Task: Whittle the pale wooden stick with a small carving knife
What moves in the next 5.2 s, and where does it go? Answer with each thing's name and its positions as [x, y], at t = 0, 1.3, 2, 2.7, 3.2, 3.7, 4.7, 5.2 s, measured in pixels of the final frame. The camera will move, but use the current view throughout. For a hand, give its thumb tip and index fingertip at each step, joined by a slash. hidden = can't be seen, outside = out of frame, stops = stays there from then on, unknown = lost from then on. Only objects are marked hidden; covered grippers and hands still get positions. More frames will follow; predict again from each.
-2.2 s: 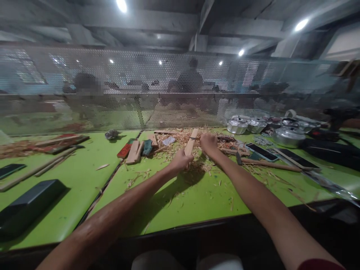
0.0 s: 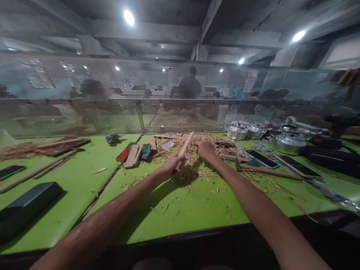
pale wooden stick: [184, 150] [190, 155] [173, 161] [172, 190] [170, 200] [163, 203] [168, 226] [165, 226]
small carving knife: [196, 146] [203, 141] hidden hidden [183, 164] [179, 164] [180, 173] [180, 178]
left hand: [188, 159]/[183, 160] [193, 165]/[189, 163] [174, 176]/[168, 174] [175, 215]/[169, 211] [178, 224]/[170, 224] [172, 226]/[162, 229] [175, 256]/[162, 253] [175, 260]/[164, 261]
right hand: [197, 146]/[197, 147] [209, 144]/[209, 144] [202, 141]/[202, 144] unknown

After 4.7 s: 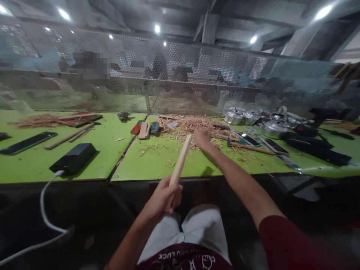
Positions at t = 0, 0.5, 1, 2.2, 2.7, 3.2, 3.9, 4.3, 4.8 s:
pale wooden stick: [178, 170] [176, 170] [185, 178] [178, 178] [175, 176] [179, 181] [192, 193] [186, 187] [187, 182]
small carving knife: [184, 145] [184, 148] hidden [186, 159] [182, 153] [193, 157] [195, 163] [196, 166] [189, 181]
left hand: [183, 182]/[175, 183] [183, 184]/[176, 187] [189, 197]/[183, 194] [181, 197]/[180, 198] [183, 195]/[180, 197] [181, 198]/[179, 202] [197, 220]/[193, 220] [189, 201]/[187, 206] [196, 201]/[190, 205]
right hand: [198, 134]/[198, 136] [192, 146]/[191, 148] [204, 136]/[204, 137] [192, 156]/[193, 158] [190, 149]/[189, 151] [197, 156]/[196, 158] [210, 139]/[211, 140] [202, 166]/[201, 169] [195, 175]/[193, 178]

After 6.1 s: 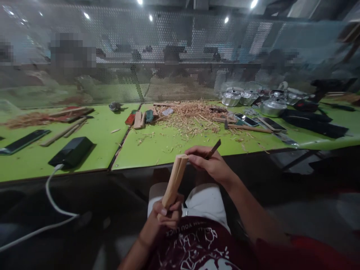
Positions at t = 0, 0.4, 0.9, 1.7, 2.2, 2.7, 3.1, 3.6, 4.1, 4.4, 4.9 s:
pale wooden stick: [173, 185] [171, 194] [173, 190] [175, 190] [176, 185] [177, 185] [177, 189] [179, 186] [181, 186] [176, 186] [172, 180]
small carving knife: [212, 151] [211, 161] [214, 172] [206, 172] [207, 164] [211, 160] [210, 160] [204, 158] [205, 159] [208, 161] [180, 180]
left hand: [162, 213]/[168, 209] [159, 219]/[166, 214] [164, 216]/[167, 205] [169, 215]/[167, 208] [170, 211]/[168, 205] [173, 211]/[170, 205] [169, 215]/[171, 214] [177, 209]/[175, 208] [179, 209]/[175, 204] [177, 207]/[177, 205] [169, 195]/[172, 201]
right hand: [186, 157]/[183, 158] [183, 176]/[178, 173] [190, 169]/[184, 168] [190, 170]/[187, 170] [192, 167]/[187, 164] [192, 165]/[188, 163] [190, 163]/[190, 160] [191, 165]/[190, 158] [193, 166]/[191, 160] [194, 166]/[195, 162] [185, 183]/[177, 182]

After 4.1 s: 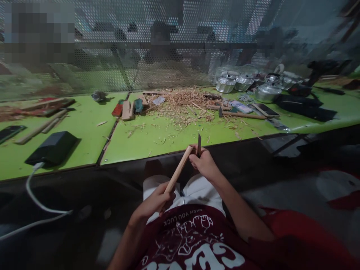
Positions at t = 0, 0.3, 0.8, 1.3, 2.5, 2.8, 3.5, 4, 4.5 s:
pale wooden stick: [176, 175] [171, 175] [166, 169] [167, 168] [174, 158] [174, 163] [167, 156] [169, 160] [174, 155]
small carving knife: [199, 147] [203, 149] [175, 169] [176, 172] [182, 161] [180, 170] [174, 158] [195, 121] [179, 142]
left hand: [176, 196]/[172, 192] [172, 195]/[173, 192] [164, 185]/[168, 190] [164, 181]/[167, 192] [177, 168]/[179, 168] [182, 175]/[176, 172] [182, 170]/[170, 166] [184, 174]/[175, 171] [187, 168]/[177, 166]
right hand: [188, 155]/[186, 149] [188, 155]/[189, 151] [179, 172]/[171, 171] [180, 172]/[174, 171] [184, 160]/[184, 164] [185, 163]/[183, 165] [180, 147]/[179, 149] [194, 122]/[195, 125] [185, 141]/[183, 142]

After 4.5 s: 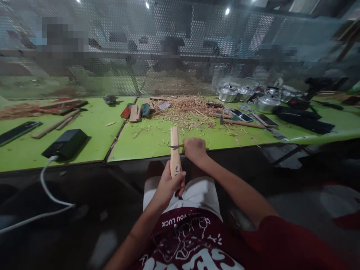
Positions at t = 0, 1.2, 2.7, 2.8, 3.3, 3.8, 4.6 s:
pale wooden stick: [175, 157] [177, 158] [172, 159] [164, 154] [171, 156] [183, 165] [179, 161]
small carving knife: [181, 146] [194, 117] [192, 119] [185, 127] [177, 149] [191, 119] [187, 149]
left hand: [188, 169]/[178, 168] [192, 178]/[184, 174] [179, 176]/[179, 172] [173, 168]/[173, 165] [184, 167]/[176, 171] [190, 190]/[189, 180] [192, 178]/[187, 173]
right hand: [187, 145]/[185, 147] [197, 120]/[199, 121] [194, 121]/[196, 122] [186, 129]/[187, 132] [182, 144]/[181, 146] [193, 121]/[195, 124] [192, 147]/[190, 149]

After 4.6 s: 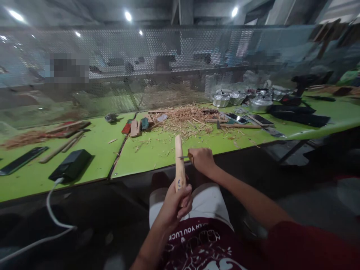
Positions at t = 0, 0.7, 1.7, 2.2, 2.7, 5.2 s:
pale wooden stick: [180, 169] [172, 166] [178, 164] [177, 163] [186, 167] [172, 171]
small carving knife: [187, 156] [178, 152] [184, 151] [182, 152] [195, 119] [196, 126]
left hand: [194, 185]/[189, 181] [194, 187]/[186, 185] [193, 181]/[185, 179] [190, 178]/[181, 177] [201, 193]/[194, 184] [185, 192]/[181, 190]
right hand: [191, 154]/[191, 156] [187, 144]/[186, 146] [191, 149]/[190, 151] [186, 147]/[186, 150] [197, 123]/[200, 124] [198, 128]/[198, 128]

